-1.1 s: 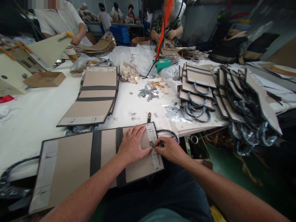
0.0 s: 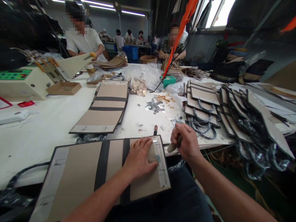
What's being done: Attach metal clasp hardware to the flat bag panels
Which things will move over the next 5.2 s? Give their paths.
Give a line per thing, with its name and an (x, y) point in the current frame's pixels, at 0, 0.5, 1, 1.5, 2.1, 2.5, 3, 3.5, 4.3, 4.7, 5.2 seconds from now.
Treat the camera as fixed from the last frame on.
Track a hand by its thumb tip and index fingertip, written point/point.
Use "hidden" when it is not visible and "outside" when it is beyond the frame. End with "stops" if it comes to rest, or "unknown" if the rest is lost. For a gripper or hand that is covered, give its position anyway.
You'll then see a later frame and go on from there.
black and beige bag panel with handles: (111, 171) (111, 170) (112, 172) (112, 171) (111, 171) (111, 171) (111, 170) (113, 177) (116, 159) stops
hand tool with pale handle: (173, 146) (153, 136) (151, 135) (149, 137) hidden hidden hidden (184, 185) (190, 181) hidden hidden
left hand: (156, 163)/(153, 141) (156, 163)/(154, 141) (156, 163)/(154, 141) (156, 163)/(154, 141) (157, 162)/(154, 140) (158, 166)/(153, 140) (157, 164)/(154, 140) (156, 197)/(160, 168) (160, 190)/(162, 159) stops
right hand: (176, 124)/(179, 137) (153, 120)/(158, 131) (148, 119)/(154, 131) (149, 122)/(155, 133) (157, 158)/(157, 155) (170, 154)/(169, 151) (165, 164)/(168, 167) (165, 161)/(170, 165) (167, 160)/(171, 165) (164, 153)/(161, 154) (163, 155)/(162, 155)

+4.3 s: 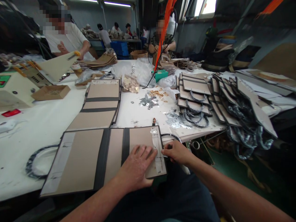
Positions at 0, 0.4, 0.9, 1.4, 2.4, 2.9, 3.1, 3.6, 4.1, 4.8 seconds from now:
hand tool with pale handle: (184, 168) hidden hidden hidden hidden hidden hidden hidden hidden (157, 139)
right hand: (162, 151)/(166, 156) (159, 146)/(157, 146) (159, 147)/(158, 147) (158, 149)/(157, 150) (154, 144)/(154, 142) (153, 145)/(153, 145) (154, 146)/(154, 146) (157, 144)/(156, 146) (156, 144)/(155, 145) (165, 119)/(166, 130)

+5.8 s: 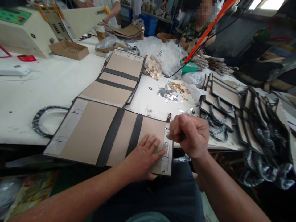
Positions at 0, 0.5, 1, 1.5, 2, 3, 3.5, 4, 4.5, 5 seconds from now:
black and beige bag panel with handles: (120, 139) (119, 140) hidden hidden hidden (174, 167) (184, 163) hidden hidden (188, 169)
right hand: (174, 120)/(173, 140) (183, 134)/(182, 152) outside/(220, 186) unknown

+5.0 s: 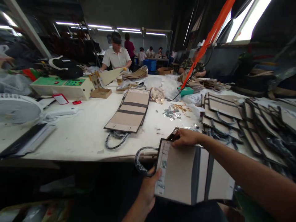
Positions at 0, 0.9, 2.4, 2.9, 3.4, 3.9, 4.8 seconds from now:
black and beige bag panel with handles: (197, 174) (199, 164) (195, 161) (205, 174) (209, 173) (202, 171) (200, 172)
hand tool with pale handle: hidden (172, 149) (156, 149) (177, 155) (193, 159) (192, 159) hidden
left hand: (163, 169)/(164, 166) (166, 158)/(166, 160) (165, 158)/(165, 159) (166, 166)/(165, 165) (162, 153)/(163, 143) stops
right hand: (173, 145)/(174, 145) (183, 133)/(184, 145) (164, 136)/(167, 152) (169, 146)/(168, 147) (169, 143)/(168, 146) (169, 145)/(168, 148) (190, 135)/(188, 135)

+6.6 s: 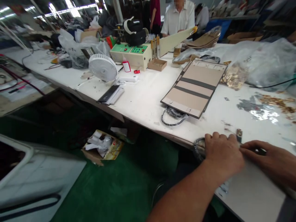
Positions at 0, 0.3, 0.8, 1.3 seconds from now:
black and beige bag panel with handles: (259, 197) (251, 193) outside outside
left hand: (240, 149)/(233, 141) (237, 145)/(230, 140) (238, 141)/(227, 141) (238, 139)/(229, 138)

